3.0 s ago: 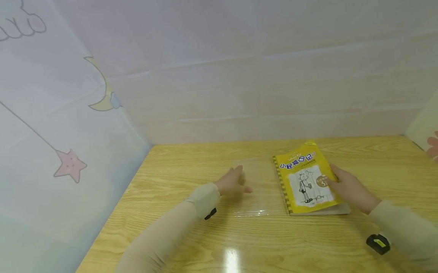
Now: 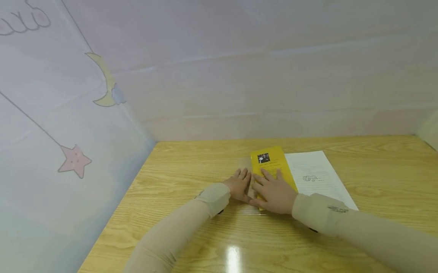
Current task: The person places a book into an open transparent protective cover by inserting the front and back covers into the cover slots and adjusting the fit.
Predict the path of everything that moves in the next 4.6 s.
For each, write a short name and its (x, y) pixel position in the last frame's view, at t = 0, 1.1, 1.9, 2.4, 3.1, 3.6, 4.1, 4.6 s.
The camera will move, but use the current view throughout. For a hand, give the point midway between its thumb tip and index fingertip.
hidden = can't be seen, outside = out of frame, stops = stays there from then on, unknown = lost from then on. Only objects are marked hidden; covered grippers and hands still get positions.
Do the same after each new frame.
yellow paperback book: (294, 180) (304, 179) (304, 180) (304, 180) (303, 181) stops
right hand: (257, 195) (271, 183) (273, 188) stops

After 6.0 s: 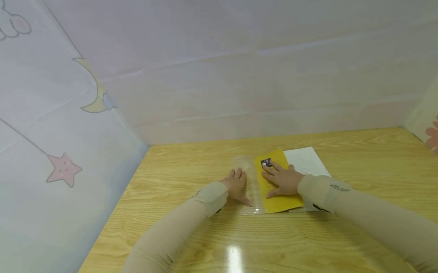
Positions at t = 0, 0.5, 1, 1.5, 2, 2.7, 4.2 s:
yellow paperback book: (293, 179) (292, 179) (290, 179) (290, 178) (286, 179) (286, 179) (282, 178)
right hand: (268, 185) (267, 184) (265, 179) (274, 171) (270, 172) (278, 164) (278, 159)

